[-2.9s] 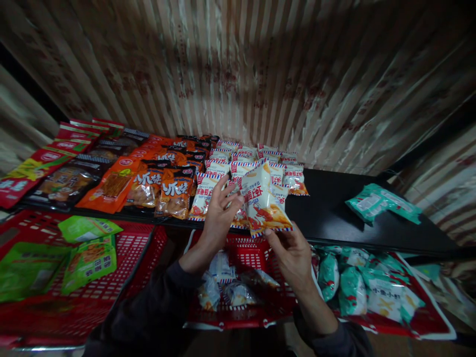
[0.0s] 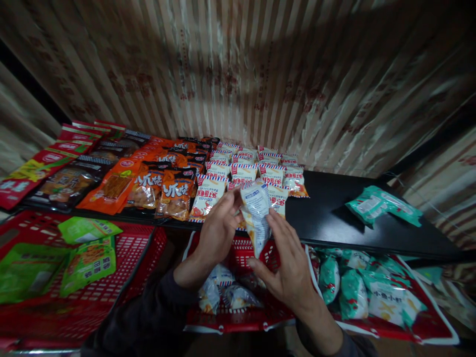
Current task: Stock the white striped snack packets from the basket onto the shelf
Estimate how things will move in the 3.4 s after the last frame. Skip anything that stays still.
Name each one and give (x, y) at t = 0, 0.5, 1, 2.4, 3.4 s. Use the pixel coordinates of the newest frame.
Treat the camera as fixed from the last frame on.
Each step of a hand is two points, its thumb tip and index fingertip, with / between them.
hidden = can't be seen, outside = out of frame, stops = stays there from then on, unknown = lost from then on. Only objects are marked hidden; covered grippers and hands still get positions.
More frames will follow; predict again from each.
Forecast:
white striped snack packet: (257, 215) (281, 210) (279, 213) (288, 207) (309, 188)
left hand: (235, 193)/(249, 190) (253, 207)/(256, 201) (269, 224)/(267, 211) (281, 220)/(270, 200) (311, 214)/(299, 190)
right hand: (249, 258)/(267, 217) (287, 230)/(295, 205) (288, 223)/(279, 213) (300, 222)/(293, 210) (316, 197)/(313, 191)

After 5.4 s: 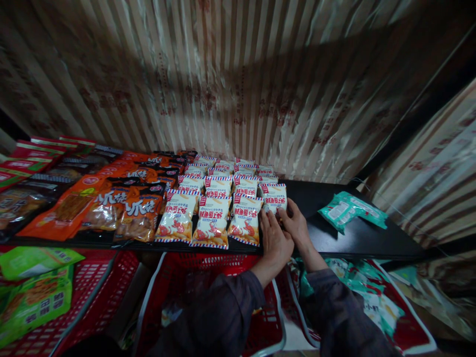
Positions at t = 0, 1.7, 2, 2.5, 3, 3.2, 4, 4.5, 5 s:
white striped snack packet: (274, 199) (262, 211) stops
white striped snack packet: hidden hidden hidden (227, 298) (232, 300) (231, 303) (244, 272) (239, 245) (218, 222)
left hand: (283, 235)/(271, 211) (217, 317)/(228, 303) (213, 349)/(223, 314) (221, 308)/(225, 285) (232, 286)/(236, 281) (235, 287)/(237, 279) (248, 260)/(253, 244) (238, 248)/(244, 238) (221, 225)/(224, 215)
right hand: (279, 207)/(284, 199) (221, 302)/(213, 286) (223, 312)/(220, 298) (235, 291)/(232, 285) (244, 272)/(241, 277) (246, 275)/(242, 276) (269, 230)/(268, 231) (272, 225)/(264, 221) (242, 242)/(244, 235)

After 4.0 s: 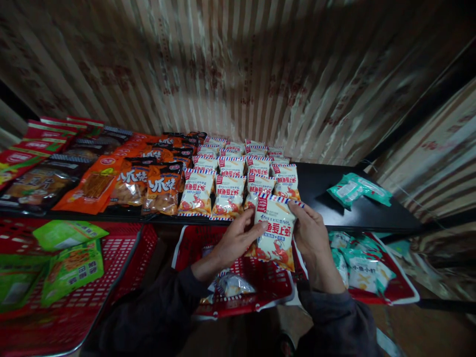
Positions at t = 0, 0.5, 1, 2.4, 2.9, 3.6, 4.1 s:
white striped snack packet: (274, 230) (266, 211) (247, 192) (247, 204) (252, 208) (244, 215) (259, 207)
left hand: (271, 224)/(272, 214) (260, 217)/(262, 210) (244, 197)/(243, 190) (226, 183)/(225, 187) (225, 189)/(223, 190) (225, 190)/(220, 194) (224, 188)/(221, 188)
right hand: (287, 202)/(284, 204) (290, 198)/(280, 196) (262, 212)/(261, 208) (265, 219)/(265, 211) (273, 219)/(271, 211) (273, 219)/(275, 218) (297, 231)/(296, 222)

